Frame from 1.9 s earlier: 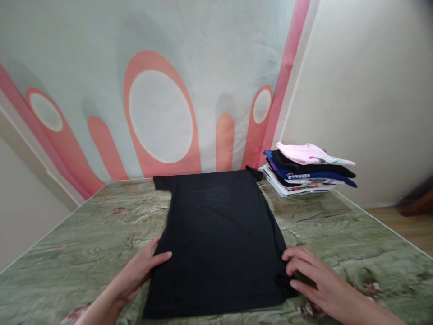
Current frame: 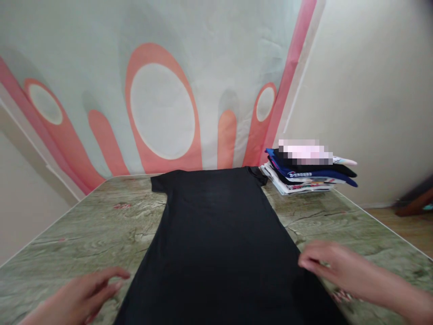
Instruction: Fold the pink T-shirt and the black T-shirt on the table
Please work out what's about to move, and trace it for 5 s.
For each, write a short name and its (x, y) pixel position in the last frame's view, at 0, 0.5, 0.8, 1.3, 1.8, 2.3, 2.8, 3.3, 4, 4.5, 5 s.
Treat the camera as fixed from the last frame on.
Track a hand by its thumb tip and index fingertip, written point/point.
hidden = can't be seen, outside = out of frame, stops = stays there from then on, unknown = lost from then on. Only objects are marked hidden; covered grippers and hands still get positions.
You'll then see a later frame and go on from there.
right hand: (304, 265)/(303, 273) (212, 205)/(210, 195) (242, 188)/(242, 183) (230, 197)/(230, 188) (221, 200)/(219, 201) (216, 203)/(216, 204) (221, 197)/(221, 199) (219, 191)/(219, 192) (221, 197)/(216, 191) (231, 195)/(230, 187) (236, 192)/(237, 184)

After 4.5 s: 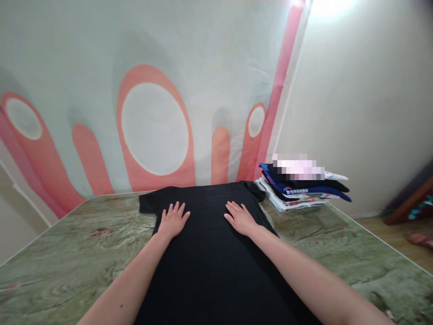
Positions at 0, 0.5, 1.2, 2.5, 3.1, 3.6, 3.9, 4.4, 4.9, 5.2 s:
left hand: (188, 213)/(185, 204) (175, 214)/(172, 204) (191, 223)/(192, 212) (200, 233)/(201, 219) (203, 221)/(202, 211) (205, 221)/(202, 210) (225, 214)/(227, 205) (187, 198)/(184, 192) (193, 219)/(192, 209) (195, 217)/(193, 207)
right hand: (228, 214)/(227, 205) (234, 210)/(234, 202) (232, 216)/(232, 206) (222, 240)/(217, 225) (239, 212)/(237, 205) (239, 213)/(236, 205) (239, 213)/(236, 205) (239, 212)/(237, 204) (243, 221)/(241, 210) (241, 220)/(240, 209)

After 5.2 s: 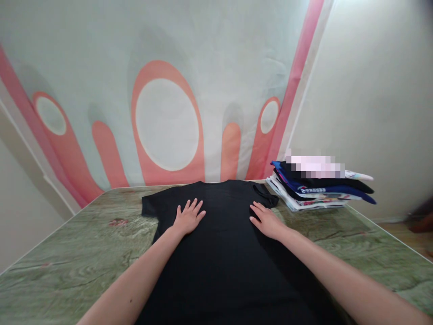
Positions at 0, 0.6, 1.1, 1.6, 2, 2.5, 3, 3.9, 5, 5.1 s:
left hand: (204, 212)/(203, 202) (198, 199)/(195, 192) (201, 201)/(197, 194) (200, 202)/(197, 194) (207, 239)/(210, 223) (193, 221)/(194, 207) (218, 255)/(224, 235) (191, 234)/(190, 217) (192, 226)/(189, 213) (193, 221)/(192, 209)
right hand: (251, 217)/(250, 206) (242, 199)/(243, 193) (220, 191)/(220, 186) (244, 198)/(244, 191) (250, 239)/(244, 223) (254, 224)/(251, 210) (248, 251)/(237, 233) (250, 236)/(243, 220) (250, 231)/(248, 215) (247, 225)/(246, 212)

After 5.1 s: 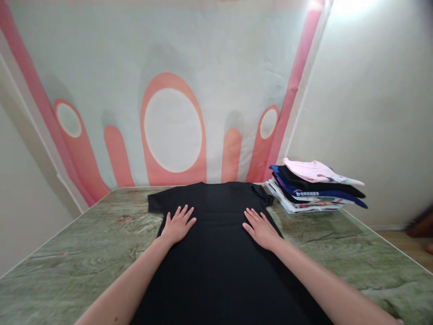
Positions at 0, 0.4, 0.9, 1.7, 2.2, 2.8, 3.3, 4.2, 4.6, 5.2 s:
left hand: (195, 218)/(194, 207) (188, 223)/(186, 211) (199, 218)/(198, 206) (207, 245)/(213, 230) (196, 267)/(204, 244) unknown
right hand: (244, 223)/(244, 211) (249, 226)/(248, 214) (242, 227)/(241, 213) (251, 216)/(249, 207) (249, 237)/(244, 223) (227, 207)/(223, 200) (238, 194)/(237, 190) (237, 216)/(233, 207) (240, 218)/(235, 209) (247, 232)/(241, 221)

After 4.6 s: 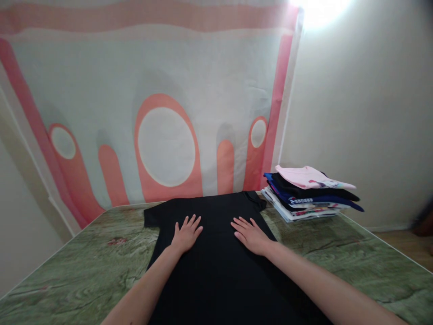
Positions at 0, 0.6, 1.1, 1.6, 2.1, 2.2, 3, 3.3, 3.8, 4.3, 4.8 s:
left hand: (202, 228)/(201, 218) (193, 240)/(193, 227) (199, 280)/(204, 257) (198, 283)/(204, 259) (179, 306)/(187, 277) outside/(180, 296) (222, 286)/(228, 264) (221, 298)/(229, 274) (218, 287)/(222, 264) unknown
right hand: (236, 233)/(232, 224) (245, 248)/(238, 236) (240, 267)/(232, 248) (240, 301)/(225, 277) (268, 318)/(249, 289) outside/(258, 306) (245, 264)/(236, 248) (249, 263)/(239, 249) (249, 262)/(239, 249) unknown

